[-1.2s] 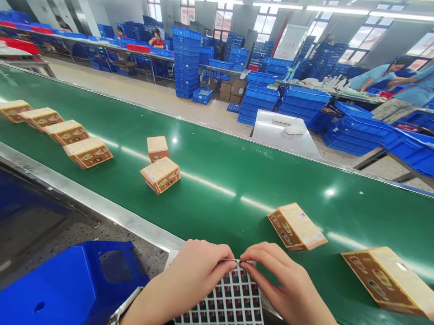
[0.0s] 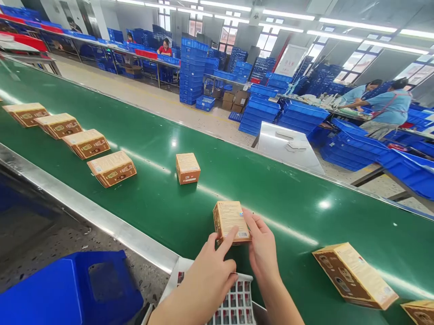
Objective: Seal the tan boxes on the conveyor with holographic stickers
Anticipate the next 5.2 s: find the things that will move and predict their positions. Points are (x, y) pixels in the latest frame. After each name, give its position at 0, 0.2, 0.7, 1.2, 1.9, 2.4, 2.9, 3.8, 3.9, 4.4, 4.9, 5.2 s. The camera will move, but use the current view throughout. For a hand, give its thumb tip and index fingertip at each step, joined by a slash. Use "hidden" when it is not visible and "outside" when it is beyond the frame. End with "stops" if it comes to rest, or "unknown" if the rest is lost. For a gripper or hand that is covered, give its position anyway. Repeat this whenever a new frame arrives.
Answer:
holographic sticker sheet: (220, 298) (226, 301) (240, 305) (205, 310) (223, 323) (240, 319) outside outside outside (220, 291) outside outside
tan box: (232, 222) (237, 223) (252, 231) outside stops
tan box: (188, 168) (188, 168) (188, 168) (208, 180) (233, 230) (252, 233) (265, 240) (362, 288) stops
tan box: (112, 168) (112, 168) (112, 168) (112, 168) (112, 168) (112, 168) (112, 168) (112, 168) (112, 168) (230, 224) (246, 229) (252, 233)
left hand: (232, 272)/(230, 280) (237, 276)/(234, 281) (254, 286)/(250, 291) (199, 281)/(202, 283) (223, 275)/(217, 293) (239, 297)/(234, 300) (259, 307)/(253, 308) (249, 295)/(249, 308) (249, 294)/(248, 309) (214, 256)/(214, 267) (234, 293)/(234, 304) (243, 303)/(243, 312)
right hand: (245, 213)/(242, 211) (248, 214)/(247, 214) (261, 212)/(270, 210) (203, 186)/(218, 164) (244, 279)/(232, 280) (267, 224)/(259, 220) (275, 230)/(276, 233) (272, 302)/(266, 298) (271, 300)/(266, 304) (279, 262)/(277, 265) (256, 218)/(248, 215) (258, 220)/(251, 220)

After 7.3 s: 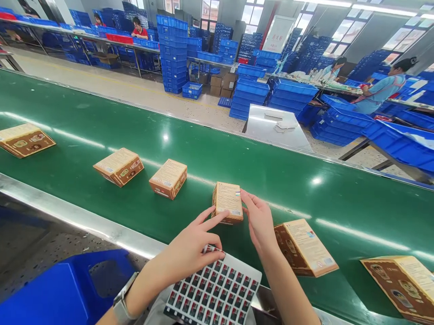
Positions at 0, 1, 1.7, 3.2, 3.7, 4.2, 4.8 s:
holographic sticker sheet: (214, 291) (233, 297) (225, 273) (262, 287) (266, 293) (231, 290) (228, 290)
tan box: (228, 201) outside stops
tan box: (168, 178) (168, 178) (168, 178) (257, 202) (327, 225) stops
tan box: (119, 167) (119, 167) (119, 167) (119, 167) (119, 167) (119, 167) (241, 203)
left hand: (223, 256)/(218, 262) (233, 260)/(229, 263) (216, 243)/(213, 251) (247, 258)/(246, 261) (247, 247)/(245, 251) (225, 250)/(222, 258) (235, 261)/(233, 268)
right hand: (242, 192)/(238, 192) (246, 259)/(238, 243) (248, 236)/(245, 238) (264, 191)/(272, 193) (267, 248)/(256, 241) (257, 220)/(253, 217) (250, 191)/(247, 192)

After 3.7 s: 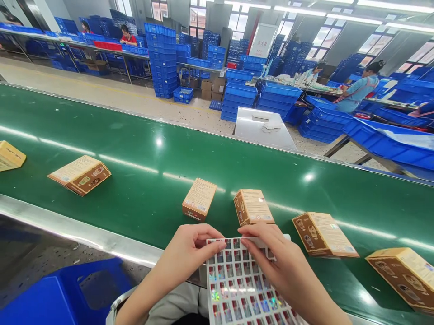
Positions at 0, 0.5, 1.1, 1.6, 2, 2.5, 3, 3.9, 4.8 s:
holographic sticker sheet: (244, 284) (214, 285) (214, 286) (225, 290) (239, 290) (217, 288) (182, 264) (210, 284) (188, 296)
tan box: (199, 199) (199, 199) (223, 202) (239, 205) (330, 270) stops
tan box: (80, 174) (80, 174) (80, 174) (80, 174) (80, 174) (80, 174) (152, 200) (182, 208) (251, 231)
left hand: (228, 243)/(228, 247) (210, 248)/(207, 256) (221, 258)/(219, 265) (237, 261)/(236, 267) (231, 247)/(228, 251) (209, 239)/(205, 257) (159, 230)/(160, 237) (193, 253)/(194, 262) (190, 253)/(193, 270)
right hand: (246, 242)/(236, 237) (238, 217)/(236, 215) (235, 191)/(234, 192) (248, 190)/(257, 190) (239, 254)/(232, 240) (235, 253)/(226, 255) (228, 202)/(227, 199) (196, 193)/(201, 193) (208, 255)/(199, 258)

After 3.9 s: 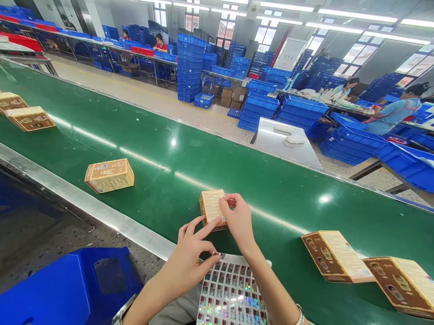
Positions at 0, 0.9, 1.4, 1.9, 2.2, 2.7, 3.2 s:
holographic sticker sheet: (232, 291) (218, 297) (121, 245) (129, 242) (174, 301) (208, 323) outside
tan box: (214, 209) outside stops
tan box: (110, 176) (110, 176) (144, 191) (164, 201) (215, 233) (231, 239) (246, 246)
left hand: (216, 255)/(216, 265) (220, 254)/(220, 272) (134, 204)/(132, 208) (153, 196)/(151, 206) (192, 262)/(190, 278) (220, 300)/(223, 313) (243, 311)/outside
right hand: (222, 196)/(225, 196) (238, 260)/(230, 262) (281, 243)/(276, 240) (244, 226)/(241, 228) (235, 215)/(232, 215) (243, 223)/(238, 224) (251, 229)/(255, 228)

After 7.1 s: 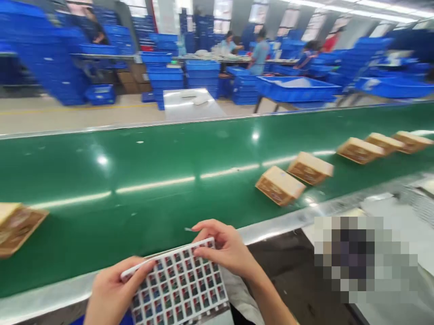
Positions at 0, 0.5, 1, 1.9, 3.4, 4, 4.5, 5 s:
holographic sticker sheet: (178, 284) (166, 313) outside outside (129, 305) (123, 305) (108, 322) (66, 314)
tan box: (17, 226) (17, 226) (17, 226) (17, 226) (83, 235) (140, 234) stops
tan box: outside outside outside outside outside outside outside (2, 249)
left hand: (151, 267)/(147, 283) (150, 300)/(154, 273) (163, 301)/(164, 287) (66, 315)/(71, 321) (146, 266)/(145, 271) (130, 263)/(139, 265) (125, 272)/(132, 277) (68, 263)/(76, 267)
right hand: (191, 257)/(188, 233) (182, 267)/(184, 246) (175, 289)/(175, 256) (131, 251)/(136, 225) (136, 202)/(146, 203) (145, 226)/(142, 222) (137, 258)/(126, 257) (118, 211)/(122, 211)

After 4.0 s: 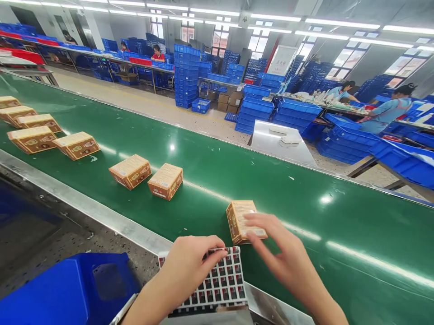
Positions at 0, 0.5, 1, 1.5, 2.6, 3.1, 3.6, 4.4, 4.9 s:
holographic sticker sheet: (210, 280) (202, 284) (173, 249) (183, 266) (210, 278) (207, 286) (196, 265) (206, 280) (218, 286)
tan box: (166, 181) (166, 181) (184, 188) (198, 196) (231, 207) (309, 231) stops
tan box: (130, 171) (130, 171) (130, 171) (130, 171) (130, 171) (130, 171) (213, 202) (233, 208) (251, 214)
left hand: (225, 250)/(226, 257) (219, 254)/(219, 262) (184, 214)/(185, 220) (199, 232)/(199, 238) (225, 246)/(226, 252) (223, 246)/(218, 251) (205, 244)/(203, 247) (218, 253)/(221, 258) (234, 265)/(235, 266)
right hand: (250, 231)/(245, 224) (235, 252)/(228, 244) (232, 203)/(228, 202) (212, 185)/(212, 186) (243, 190)/(249, 191) (230, 240)/(221, 237) (231, 201)/(229, 199) (237, 195)/(236, 200) (250, 197)/(257, 197)

